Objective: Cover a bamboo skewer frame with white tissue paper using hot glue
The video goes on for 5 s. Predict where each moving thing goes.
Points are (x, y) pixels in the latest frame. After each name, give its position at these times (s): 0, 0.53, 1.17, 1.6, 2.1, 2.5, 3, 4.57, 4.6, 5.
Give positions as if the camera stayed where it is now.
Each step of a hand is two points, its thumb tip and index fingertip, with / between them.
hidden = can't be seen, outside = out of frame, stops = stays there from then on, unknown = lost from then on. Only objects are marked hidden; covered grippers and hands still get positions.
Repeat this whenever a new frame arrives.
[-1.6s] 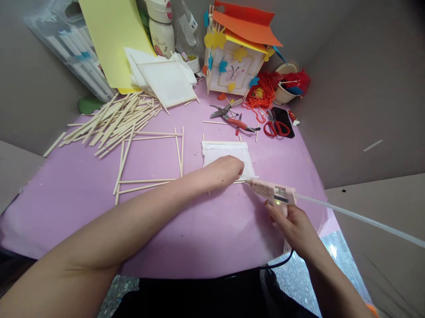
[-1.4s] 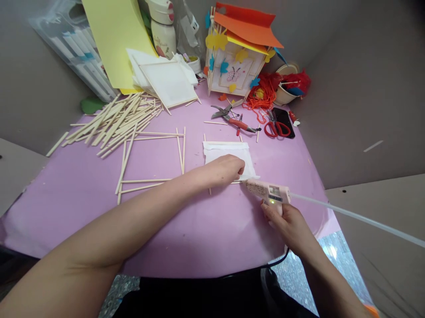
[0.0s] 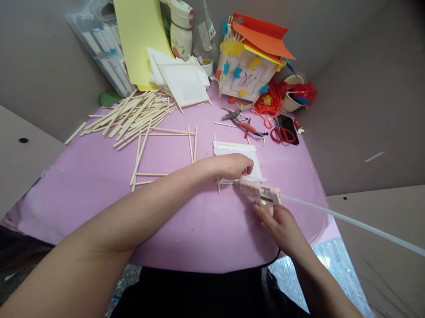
pink hot glue gun: (261, 193) (266, 195) (261, 196) (251, 194) (249, 193) (250, 193) (254, 194) (298, 168) (297, 167) (294, 168)
white tissue paper on a skewer frame: (237, 153) (237, 153) (237, 153) (237, 154) (237, 153) (237, 153) (237, 153) (242, 157) (242, 157) (244, 162)
left hand: (236, 175)/(247, 177) (236, 174)/(247, 177) (236, 175)/(246, 176) (236, 175)/(246, 176) (237, 176)/(246, 176) (236, 175)/(246, 176) (237, 175)/(246, 176) (240, 175)/(248, 176) (241, 176)/(248, 176) (230, 182)/(244, 172)
right hand: (255, 205)/(261, 220) (259, 206)/(264, 219) (256, 208)/(253, 207) (245, 205)/(244, 204) (244, 205)/(244, 208) (244, 205)/(246, 211) (248, 206)/(251, 214) (296, 167)/(296, 174) (295, 168)/(296, 175) (274, 180)/(272, 174)

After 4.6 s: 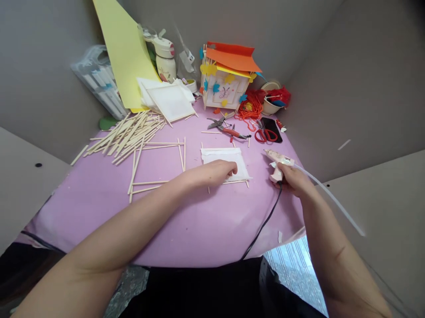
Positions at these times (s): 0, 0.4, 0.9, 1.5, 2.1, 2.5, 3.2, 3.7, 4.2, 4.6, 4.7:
bamboo skewer: hidden (234, 181) (230, 179) (229, 178) (229, 178) (229, 178) (228, 175) (227, 174) (227, 176) (231, 178) (231, 178)
left hand: (226, 176)/(234, 176) (216, 182)/(228, 172) (211, 181)/(224, 169) (209, 179)/(222, 164) (212, 180)/(225, 163) (213, 181)/(224, 163) (213, 180)/(224, 161) (211, 180)/(220, 159) (210, 179)/(220, 161) (221, 182)/(231, 164) (221, 181)/(231, 164)
right hand: (276, 163)/(278, 170) (255, 176)/(253, 171) (248, 180)/(238, 170) (246, 181)/(236, 169) (245, 181)/(233, 167) (243, 180)/(232, 167) (241, 180)/(233, 171) (241, 180)/(233, 175) (242, 178)/(236, 169) (252, 179)/(246, 165) (251, 179)/(245, 166)

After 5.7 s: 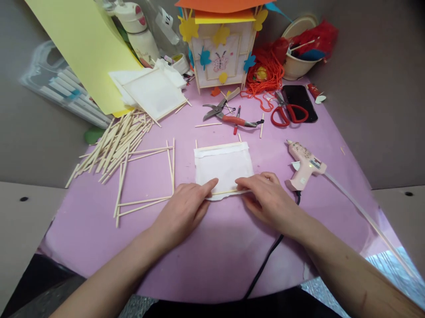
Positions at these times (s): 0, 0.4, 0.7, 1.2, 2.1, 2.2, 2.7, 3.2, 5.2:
pink hot glue gun: (306, 162) (306, 162) (306, 162) (306, 162) (306, 162) (306, 162) (306, 162) (312, 164) (229, 183)
bamboo skewer: (226, 193) (227, 192) (227, 192) (226, 194) (230, 196) (230, 194) (231, 193) (231, 189) (211, 216)
left hand: (207, 202)/(218, 183) (209, 203)/(216, 181) (209, 204)/(217, 183) (205, 199)/(214, 177) (218, 187)/(225, 189) (219, 186)/(224, 191) (217, 190)/(221, 198) (219, 188)/(222, 191) (192, 227)/(206, 219)
right hand: (249, 195)/(236, 185) (252, 195)/(242, 182) (252, 195)/(243, 183) (256, 193)/(243, 181) (290, 188)/(289, 174) (303, 186)/(303, 182) (293, 171)/(303, 191) (296, 188)/(295, 178) (231, 200)/(227, 192)

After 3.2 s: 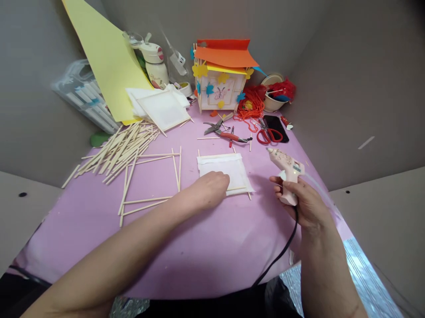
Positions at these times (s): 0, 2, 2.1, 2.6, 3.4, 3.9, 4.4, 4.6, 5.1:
pink hot glue gun: (289, 168) (227, 181) (227, 181) (227, 181) (233, 180) (241, 178) (248, 178) (251, 178) (257, 177)
bamboo skewer: (230, 190) (215, 211) stops
left hand: (221, 188)/(222, 191) (200, 220)/(210, 214) (200, 219)/(210, 213) (199, 217)/(210, 212) (200, 218)/(211, 214) (196, 217)/(211, 210) stops
right hand: (280, 183)/(278, 178) (234, 194)/(228, 190) (234, 193)/(228, 189) (235, 193)/(231, 189) (240, 194)/(229, 183) (247, 190)/(235, 180) unknown

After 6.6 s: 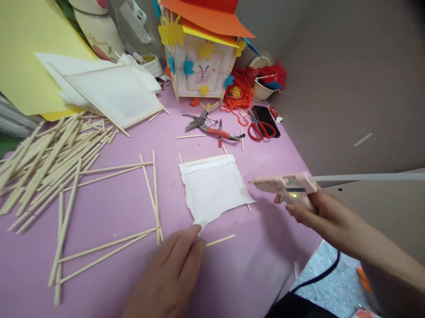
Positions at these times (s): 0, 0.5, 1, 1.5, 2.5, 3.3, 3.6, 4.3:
pink hot glue gun: (290, 188) (279, 173) (275, 173) stops
bamboo skewer: (212, 244) (229, 195) (230, 204) (225, 210) (215, 211) (211, 214) (211, 215) (224, 211)
left hand: (189, 263)/(207, 245) (218, 200)/(223, 200) (222, 205)/(226, 209) (207, 218)/(212, 206) (201, 236)/(203, 216) (198, 236)/(201, 217) (198, 236)/(200, 219) (209, 219)/(213, 220)
right hand: (286, 204)/(285, 199) (281, 178)/(277, 177) (282, 189)/(275, 186) (246, 211)/(238, 202) (230, 204)/(226, 209) (221, 208)/(227, 217) (219, 209)/(227, 218) (243, 205)/(238, 209)

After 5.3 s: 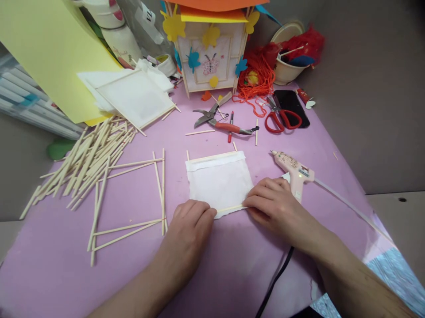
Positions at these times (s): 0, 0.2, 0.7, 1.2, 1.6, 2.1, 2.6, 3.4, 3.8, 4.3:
left hand: (210, 218)/(218, 218) (211, 219)/(217, 218) (212, 218)/(215, 217) (214, 218)/(214, 217) (211, 218)/(213, 217) (210, 217)/(214, 219) (210, 217)/(214, 219) (209, 219)/(214, 217) (222, 220)/(226, 213) (223, 215)/(226, 212)
right hand: (248, 204)/(245, 210) (249, 204)/(246, 211) (250, 206)/(248, 212) (253, 207)/(248, 210) (253, 207)/(249, 213) (254, 208)/(250, 215) (255, 208)/(251, 215) (255, 211)/(249, 212) (273, 201)/(265, 195) (249, 207)/(248, 206)

